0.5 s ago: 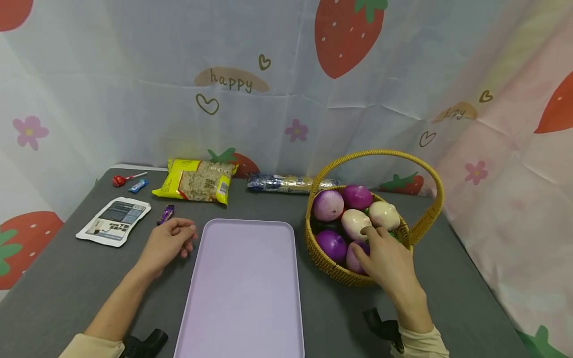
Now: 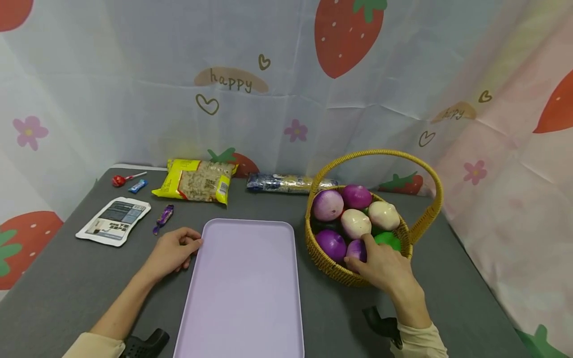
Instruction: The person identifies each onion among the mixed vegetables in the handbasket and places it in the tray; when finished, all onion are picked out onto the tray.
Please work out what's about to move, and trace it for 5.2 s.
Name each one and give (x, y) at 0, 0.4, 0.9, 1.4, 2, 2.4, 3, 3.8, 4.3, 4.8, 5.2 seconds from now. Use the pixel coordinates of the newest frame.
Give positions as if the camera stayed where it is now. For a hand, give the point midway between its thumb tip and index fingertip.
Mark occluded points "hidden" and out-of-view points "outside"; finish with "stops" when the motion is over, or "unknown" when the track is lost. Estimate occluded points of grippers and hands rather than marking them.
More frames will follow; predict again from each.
purple onion: (358, 254) (357, 252) (344, 238) (251, 298) (200, 341) (200, 338) stops
white onion: (356, 224) (356, 224) (356, 224) (356, 224) (356, 224) (356, 224) (356, 224) (356, 224) (353, 229) (355, 227) (344, 228)
right hand: (346, 245) (345, 242) (334, 229) (252, 294) (199, 348) (199, 348) (199, 349) (239, 282) (343, 214) (343, 218) (333, 225)

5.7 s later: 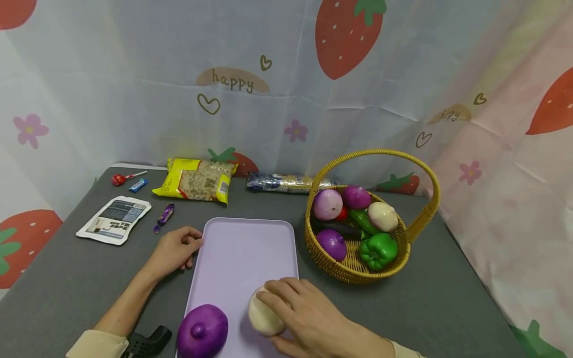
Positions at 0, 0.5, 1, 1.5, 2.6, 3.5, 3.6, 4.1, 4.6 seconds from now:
white onion: (269, 311) (249, 338) (248, 335) stops
right hand: (263, 306) (243, 337) (242, 333) (240, 337) (240, 339) (339, 212) (355, 205) (366, 215) (368, 210)

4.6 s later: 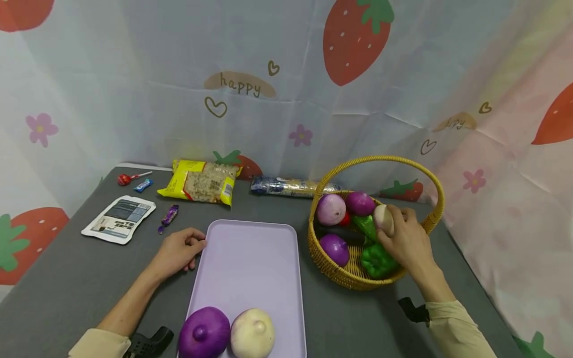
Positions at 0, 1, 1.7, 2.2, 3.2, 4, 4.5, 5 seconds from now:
white onion with purple tinge: (386, 220) (291, 325) (291, 332) (291, 337) (290, 329) stops
right hand: (372, 216) (286, 319) (278, 322) (276, 326) (274, 324) (305, 259) (327, 234) (330, 231)

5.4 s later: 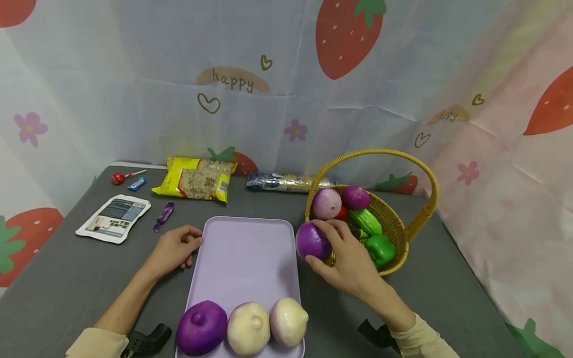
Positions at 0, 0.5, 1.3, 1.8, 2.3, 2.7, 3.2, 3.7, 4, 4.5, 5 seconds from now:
purple onion: (313, 242) (287, 275) (281, 279) stops
purple onion with pale underside: (327, 204) (327, 204) (327, 204) (327, 204) (327, 204) (326, 205) (326, 205) (331, 216) (308, 230) (242, 265) (239, 280)
right hand: (306, 235) (280, 268) (279, 268) (280, 266) (308, 226) (322, 188) (310, 200) (320, 210) (297, 225) (244, 257) (234, 275)

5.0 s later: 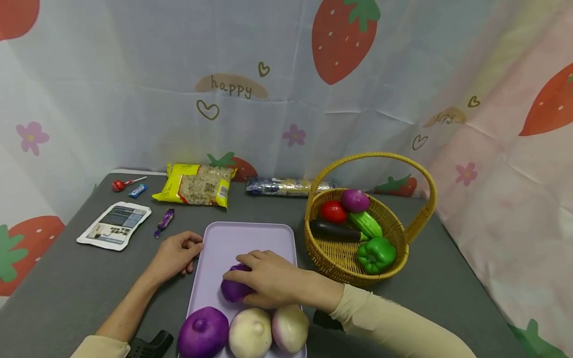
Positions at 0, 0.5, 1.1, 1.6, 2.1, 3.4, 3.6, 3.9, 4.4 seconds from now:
magenta-purple onion: (355, 201) (355, 201) (355, 201) (353, 197) (351, 199) (346, 214) (335, 223) (303, 233) hidden
right hand: (234, 279) (237, 280) (274, 243) (336, 190) (337, 193) (332, 211) (321, 219) (292, 229) unknown

